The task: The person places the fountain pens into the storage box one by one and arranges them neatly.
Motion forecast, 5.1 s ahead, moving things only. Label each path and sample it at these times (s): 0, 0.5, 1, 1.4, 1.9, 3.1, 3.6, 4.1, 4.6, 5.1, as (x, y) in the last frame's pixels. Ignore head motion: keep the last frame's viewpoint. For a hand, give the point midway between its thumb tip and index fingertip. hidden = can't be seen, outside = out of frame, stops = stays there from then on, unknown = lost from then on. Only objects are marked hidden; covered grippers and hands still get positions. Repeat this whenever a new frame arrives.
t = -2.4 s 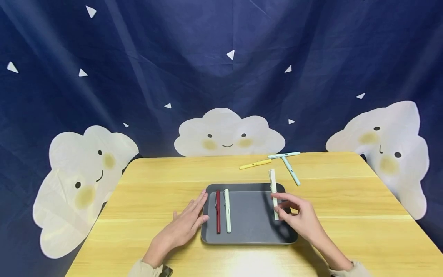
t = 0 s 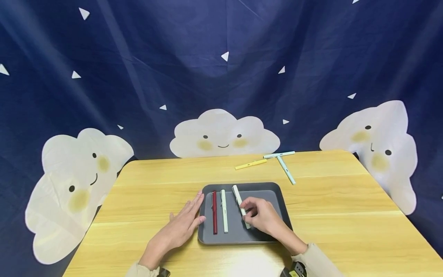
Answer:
pale green fountain pen: (242, 206) (239, 207) (238, 209) (236, 210) stops
right hand: (242, 215) (241, 214) (240, 215) (236, 215) (232, 216) (245, 204) (258, 188) (273, 174) (285, 162) (289, 160)

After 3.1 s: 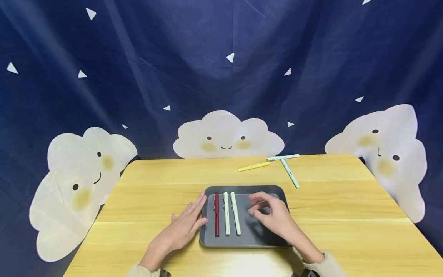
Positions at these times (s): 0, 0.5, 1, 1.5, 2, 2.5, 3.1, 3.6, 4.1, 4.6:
right hand: (247, 207) (262, 191) (277, 177) (289, 165) (294, 163) (291, 174) (291, 179) (294, 180) (299, 178) (298, 177)

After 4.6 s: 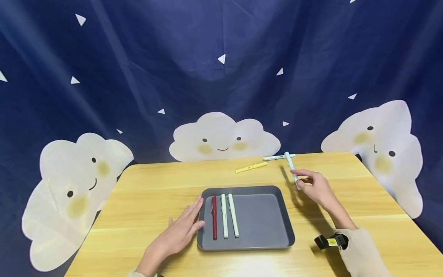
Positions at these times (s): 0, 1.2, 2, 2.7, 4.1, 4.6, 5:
light blue fountain pen: (293, 170) (288, 170) (274, 180) (265, 191) (251, 209) (246, 211) (244, 212)
right hand: (294, 176) (286, 179) (274, 186) (263, 198) (248, 217) (243, 219) (242, 219)

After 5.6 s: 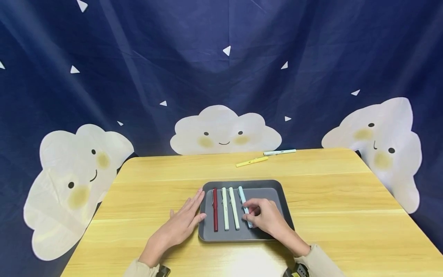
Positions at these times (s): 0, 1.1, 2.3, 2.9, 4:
right hand: (241, 214) (241, 215) (247, 208) (252, 188) (248, 159)

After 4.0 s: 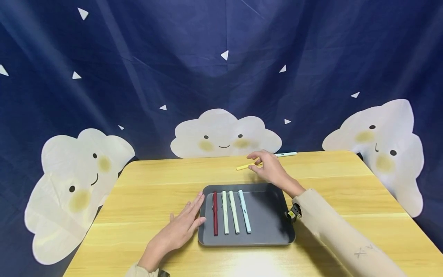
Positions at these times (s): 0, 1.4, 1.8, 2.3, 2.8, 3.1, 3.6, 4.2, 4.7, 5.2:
right hand: (248, 162) (239, 168) (238, 171) (239, 171) (240, 170) (242, 169) (241, 169) (241, 170) (243, 176) (250, 176)

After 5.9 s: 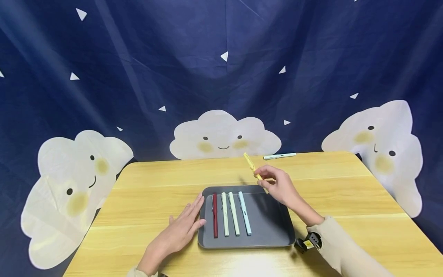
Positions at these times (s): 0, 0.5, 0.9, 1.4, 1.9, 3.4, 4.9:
yellow fountain pen: (256, 173) (262, 181) (264, 186) (267, 195) (264, 201) (256, 212) (256, 212)
right hand: (256, 179) (260, 184) (261, 192) (264, 202) (261, 208) (255, 217) (255, 212)

